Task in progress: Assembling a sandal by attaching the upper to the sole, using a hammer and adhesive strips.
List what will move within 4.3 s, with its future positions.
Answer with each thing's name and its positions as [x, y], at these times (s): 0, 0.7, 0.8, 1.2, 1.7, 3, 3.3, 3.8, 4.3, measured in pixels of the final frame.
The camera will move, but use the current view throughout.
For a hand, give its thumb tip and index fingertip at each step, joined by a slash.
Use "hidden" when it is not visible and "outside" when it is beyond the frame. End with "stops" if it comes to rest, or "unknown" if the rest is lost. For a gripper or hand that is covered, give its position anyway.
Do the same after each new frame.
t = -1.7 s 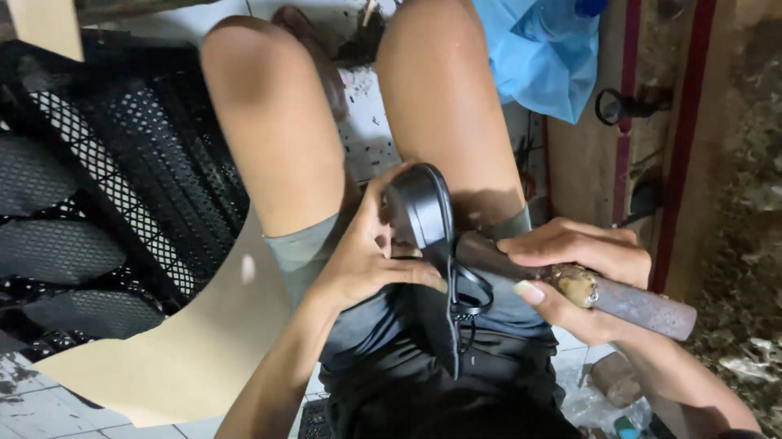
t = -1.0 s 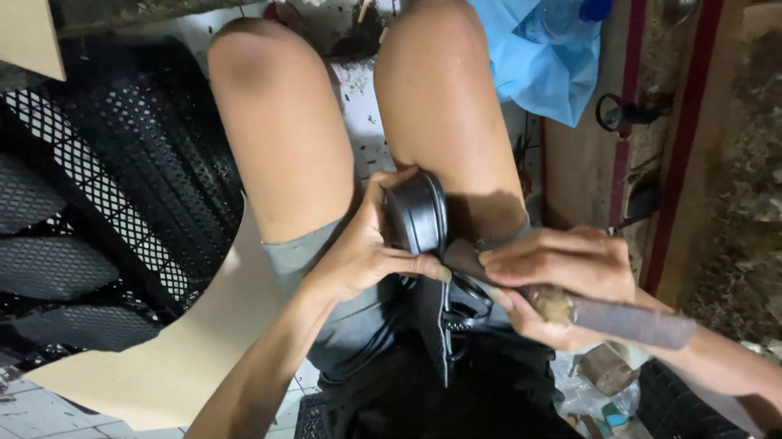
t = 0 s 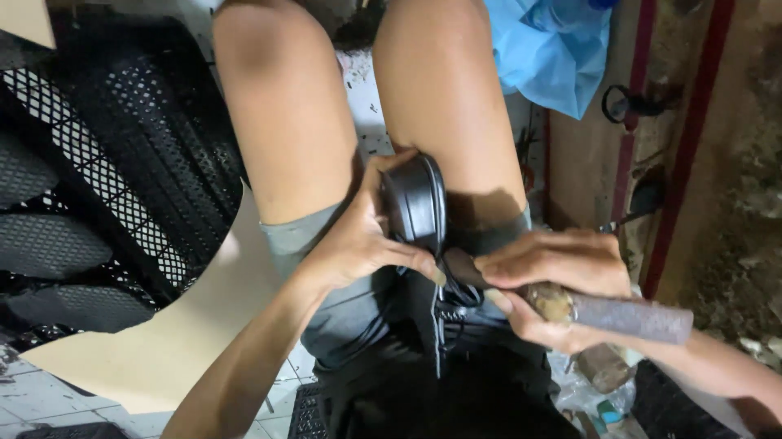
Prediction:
black strappy sandal: [428, 259] [357, 321] [363, 288] [411, 250] [438, 240] [427, 275] [428, 272] [426, 275] [424, 258]
rusty hammer: [560, 305] [549, 327] [533, 331] [597, 342] [586, 275] [565, 325] [558, 307] [568, 311] [561, 313]
left hand: [436, 273]/[413, 156] [395, 332]/[371, 227] [427, 416]/[352, 257] [431, 294]/[408, 219] [447, 274]/[453, 252] [431, 294]/[417, 220] [437, 304]/[407, 192] [429, 304]/[408, 202] [442, 287]/[404, 180]
right hand: [488, 290]/[487, 279] [487, 330]/[501, 273] [476, 317]/[502, 266] [529, 337]/[533, 287] [534, 281]/[526, 257] [510, 331]/[501, 307] [503, 314]/[499, 297] [513, 320]/[505, 295] [495, 318]/[492, 294]

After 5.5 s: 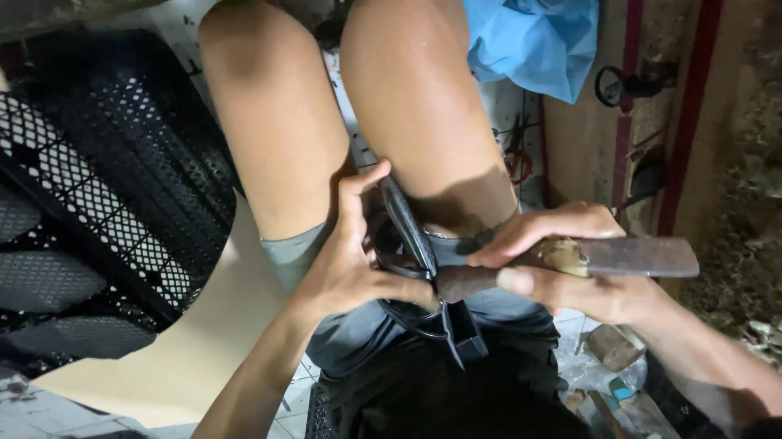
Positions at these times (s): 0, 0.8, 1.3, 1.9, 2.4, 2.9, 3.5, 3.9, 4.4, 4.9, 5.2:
black strappy sandal: [425, 271] [432, 272] [443, 402] [413, 299] [469, 244] [498, 291] [458, 310] [463, 299] [465, 294] [472, 311] [470, 306]
rusty hammer: [565, 259] [531, 89] hidden hidden hidden hidden hidden hidden hidden hidden hidden
left hand: [421, 295]/[386, 162] [400, 252]/[391, 227] [429, 391]/[432, 340] [304, 285]/[290, 264] [451, 251]/[436, 255] [480, 345]/[454, 262] [453, 341]/[432, 328] [456, 331]/[439, 317] [457, 322]/[435, 282] [452, 346]/[426, 332] [478, 359]/[432, 364]
right hand: [504, 276]/[488, 260] [486, 88]/[502, 21] unknown

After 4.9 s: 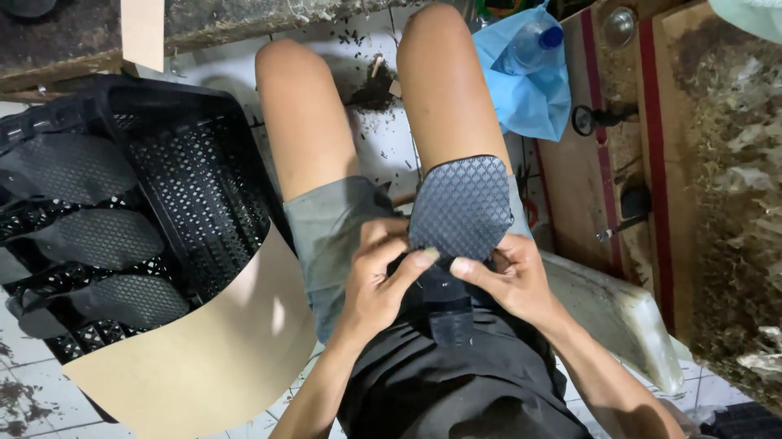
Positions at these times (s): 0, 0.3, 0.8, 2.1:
black strappy sandal: [455, 244] [455, 247] [445, 259] [389, 260]
left hand: [435, 258]/[416, 258] [454, 259]/[419, 272] [435, 234]/[412, 244] [392, 242]/[319, 185]
right hand: [455, 262]/[456, 247] [480, 247]/[477, 259] [465, 260]/[492, 279] [475, 302]/[473, 274]

